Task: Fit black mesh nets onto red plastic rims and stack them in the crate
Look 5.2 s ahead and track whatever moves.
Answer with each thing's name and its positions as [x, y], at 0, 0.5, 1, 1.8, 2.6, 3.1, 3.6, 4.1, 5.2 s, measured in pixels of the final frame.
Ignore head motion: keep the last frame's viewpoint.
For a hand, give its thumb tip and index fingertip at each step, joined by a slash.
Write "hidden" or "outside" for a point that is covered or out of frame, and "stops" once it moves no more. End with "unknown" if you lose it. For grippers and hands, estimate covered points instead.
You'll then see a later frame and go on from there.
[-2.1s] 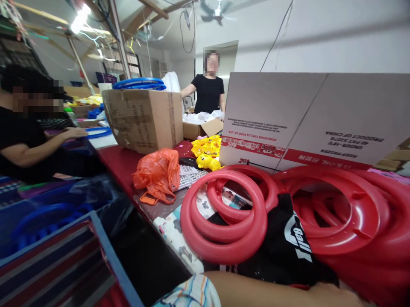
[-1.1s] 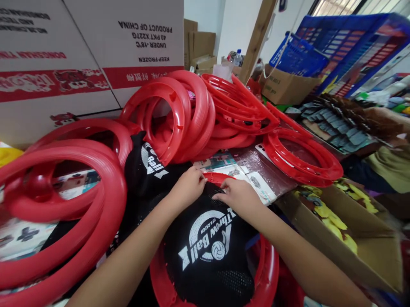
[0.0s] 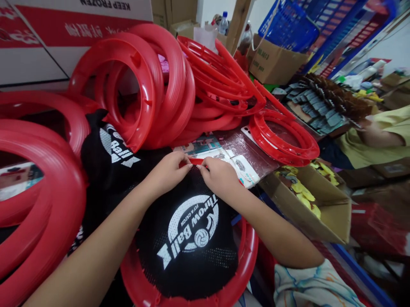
red plastic rim: [189, 241] [189, 242] [189, 242] [188, 246] [183, 235] [190, 236] [187, 239] [185, 241] [185, 243]
left hand: [191, 164]/[190, 168] [192, 164]/[190, 168] [193, 169]/[198, 166] [195, 174]/[204, 171] [176, 167]/[187, 153] [187, 166]/[196, 164] [191, 171]/[191, 173] [188, 164]/[187, 168] [192, 171]/[196, 167]
right hand: [201, 165]/[203, 168] [202, 166]/[204, 168] [209, 173]/[210, 178] [213, 167]/[214, 171] [207, 177]/[207, 179] [202, 180]/[198, 179] [202, 173]/[202, 179] [197, 166]/[201, 170] [207, 166]/[208, 172]

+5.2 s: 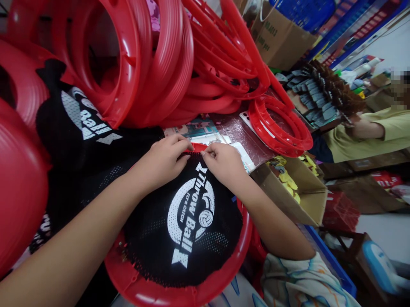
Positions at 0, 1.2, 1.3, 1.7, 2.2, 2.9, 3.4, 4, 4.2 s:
red plastic rim: [178, 230] [174, 229] [171, 228] [164, 232] stops
black Throw Ball mesh net: [183, 220] [179, 220] [177, 221] [170, 227] [171, 224] [172, 221] stops
left hand: [188, 155]/[192, 151] [180, 154]/[190, 142] [173, 156]/[184, 141] [180, 160]/[185, 158] [184, 158]/[182, 158] [180, 149]/[175, 155] [180, 150]/[176, 155] [183, 150]/[183, 148] [186, 151]/[188, 147]
right hand: [204, 151]/[205, 158] [197, 170]/[207, 171] [194, 171]/[203, 173] [188, 162]/[189, 167] [191, 155]/[188, 158] [192, 149]/[194, 154] [197, 162]/[201, 168] [203, 150]/[202, 157] [203, 149]/[202, 156]

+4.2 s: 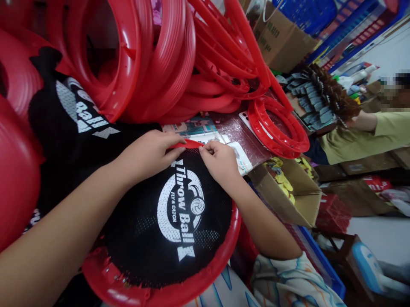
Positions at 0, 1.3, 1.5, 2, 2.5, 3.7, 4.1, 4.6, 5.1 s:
left hand: [184, 149]/[187, 145] [192, 148]/[188, 152] [192, 149]/[188, 153] [193, 149]/[187, 154] [192, 149]/[186, 152] [196, 158]/[195, 157] [198, 153]/[191, 155] stops
right hand: [202, 148]/[201, 155] [204, 151]/[203, 157] [205, 152]/[205, 158] [207, 154]/[212, 162] [208, 154]/[209, 161] [206, 169]/[204, 171] [209, 160]/[208, 164] [214, 159]/[212, 163] [217, 161]/[215, 166]

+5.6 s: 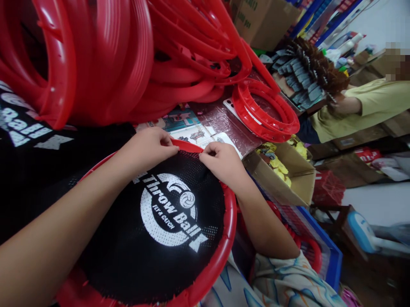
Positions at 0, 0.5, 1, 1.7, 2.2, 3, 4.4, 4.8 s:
red plastic rim: [147, 232] [147, 228] [147, 229] [151, 229] [145, 231] [154, 225] [150, 225] [150, 224]
left hand: [179, 147]/[167, 154] [176, 146]/[165, 155] [175, 146]/[167, 152] [177, 150]/[182, 148] [189, 170]/[199, 160] [192, 172]/[199, 155] [190, 170]/[196, 157] [187, 171]/[195, 158]
right hand: [202, 155]/[202, 160] [200, 155]/[201, 161] [199, 153]/[200, 159] [210, 153]/[212, 165] [205, 172]/[203, 165] [202, 161]/[204, 166] [210, 158]/[208, 164] [208, 170]/[206, 173]

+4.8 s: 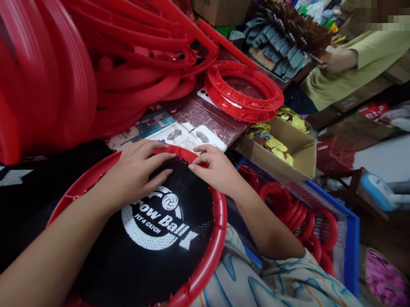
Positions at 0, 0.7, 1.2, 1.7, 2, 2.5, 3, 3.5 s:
left hand: [169, 170]/[175, 156] [170, 170]/[175, 156] [169, 169]/[176, 155] [166, 172]/[187, 164] [165, 172]/[188, 164] [167, 169]/[185, 159] [170, 168]/[180, 156] [171, 169]/[179, 155]
right hand: [190, 165]/[189, 169] [191, 159]/[195, 166] [197, 161]/[201, 170] [198, 163]/[202, 170] [200, 164]/[203, 171] [199, 165]/[201, 173] [200, 173]/[201, 178] [206, 173]/[209, 181]

